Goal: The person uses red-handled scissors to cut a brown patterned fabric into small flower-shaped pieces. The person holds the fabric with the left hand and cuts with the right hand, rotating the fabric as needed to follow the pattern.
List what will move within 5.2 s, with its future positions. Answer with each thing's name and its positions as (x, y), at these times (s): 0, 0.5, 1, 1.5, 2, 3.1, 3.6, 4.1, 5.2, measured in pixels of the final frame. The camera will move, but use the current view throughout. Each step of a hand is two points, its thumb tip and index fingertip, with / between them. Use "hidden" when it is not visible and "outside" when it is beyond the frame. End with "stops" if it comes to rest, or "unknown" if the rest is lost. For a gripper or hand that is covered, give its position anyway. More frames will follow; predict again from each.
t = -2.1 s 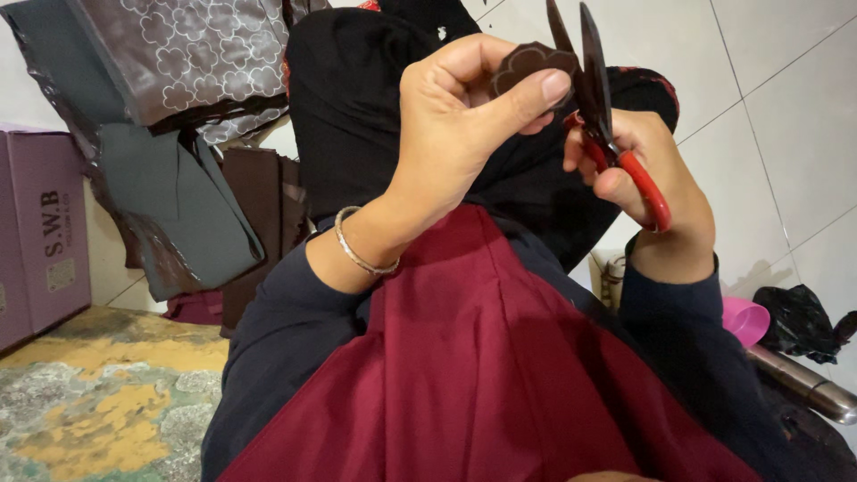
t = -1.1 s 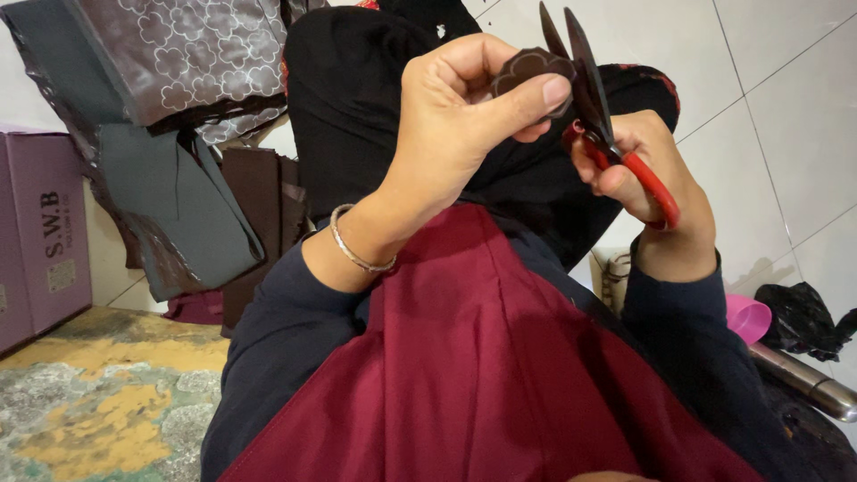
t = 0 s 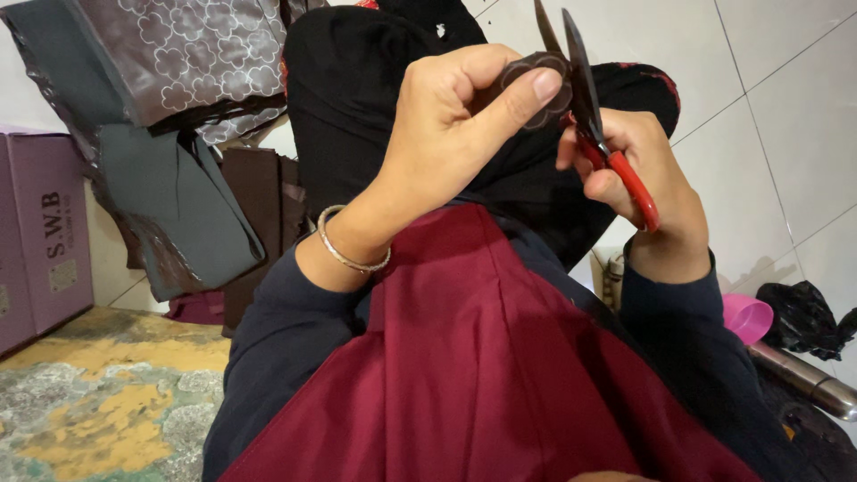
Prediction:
red-handled scissors: (596, 141) (595, 144) (614, 135) (614, 140) (614, 143) (637, 132) (621, 152) (604, 160) (608, 164)
small brown fabric piece with flower outline: (538, 87) (539, 93) (539, 91) (535, 94) (532, 102) (508, 73) (513, 36) (513, 45) (522, 51)
left hand: (547, 80)/(537, 104) (549, 87)/(547, 102) (550, 96)/(550, 89) (549, 96)/(547, 84) (549, 99)/(536, 100) (527, 64)/(553, 34) (522, 58)/(513, 18) (527, 71)/(525, 43) (540, 67)/(543, 39)
right hand: (600, 194)/(570, 164) (607, 196)/(575, 166) (628, 199)/(587, 162) (617, 206)/(600, 168) (613, 214)/(606, 172) (620, 188)/(614, 158) (590, 204)/(609, 172) (574, 209)/(591, 180) (579, 207)/(607, 195)

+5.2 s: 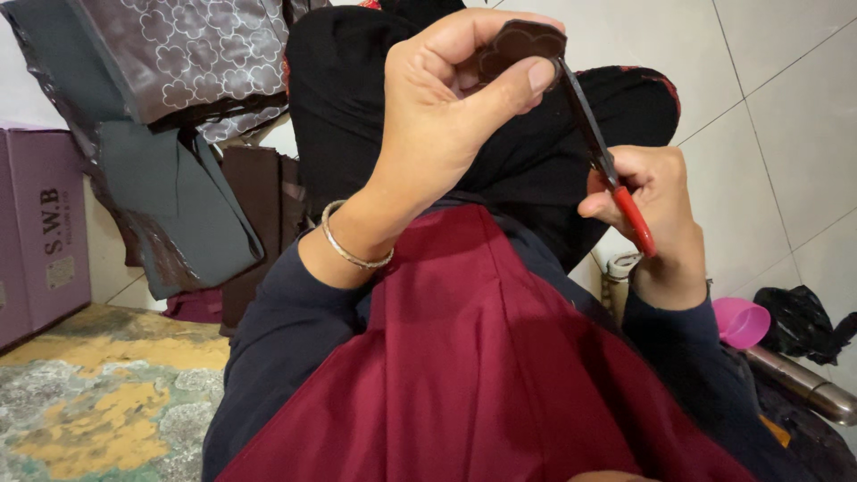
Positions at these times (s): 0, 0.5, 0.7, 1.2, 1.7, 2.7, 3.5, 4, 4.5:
red-handled scissors: (608, 167) (615, 155) (597, 158) (599, 158) (595, 154) (622, 167) (626, 169) (629, 165) (636, 162)
small brown fabric piece with flower outline: (524, 52) (524, 62) (542, 83) (549, 104) (546, 97) (526, 52) (538, 47) (545, 42) (550, 40)
left hand: (542, 68)/(545, 41) (539, 77)/(533, 51) (553, 91)/(546, 68) (562, 112)/(539, 81) (561, 109)/(538, 75) (527, 69)/(530, 35) (542, 60)/(530, 6) (545, 56)/(519, 32) (548, 51)/(523, 23)
right hand: (579, 210)/(607, 198) (598, 199)/(580, 155) (597, 210)/(567, 149) (620, 224)/(551, 170) (616, 211)/(561, 175) (596, 219)/(608, 188) (608, 226)/(609, 188) (605, 221)/(615, 188) (615, 222)/(620, 183)

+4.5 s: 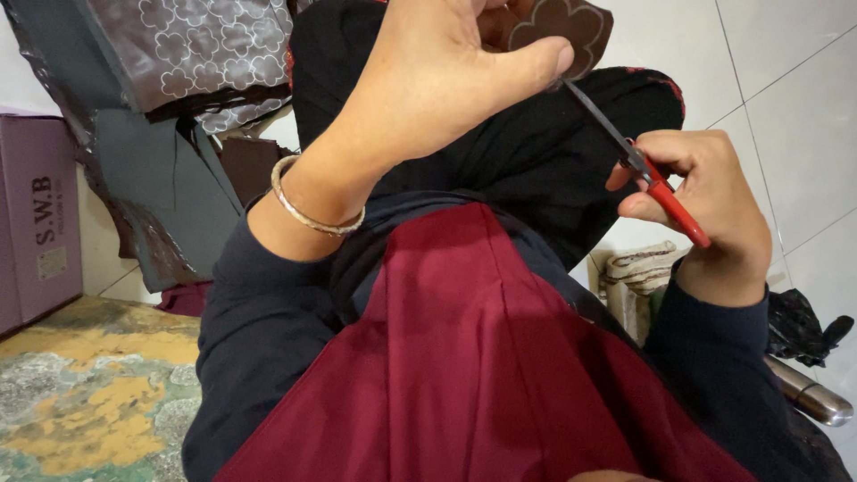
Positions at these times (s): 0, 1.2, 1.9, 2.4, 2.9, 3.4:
red-handled scissors: (640, 165) (726, 121) (634, 173) (620, 174) (635, 172) (573, 199)
small brown fabric piece with flower outline: (564, 40) (575, 49) (574, 140) (573, 162) (556, 135) (533, 88)
left hand: (561, 51)/(537, 22) (578, 64)/(579, 22) (586, 162)/(601, 132) (585, 170)/(596, 152) (569, 139)/(573, 116) (547, 92)/(543, 68)
right hand: (617, 224)/(622, 185) (630, 151)/(671, 111) (592, 171)/(611, 160) (598, 178)/(621, 170) (584, 190)/(615, 167) (544, 239)/(573, 220)

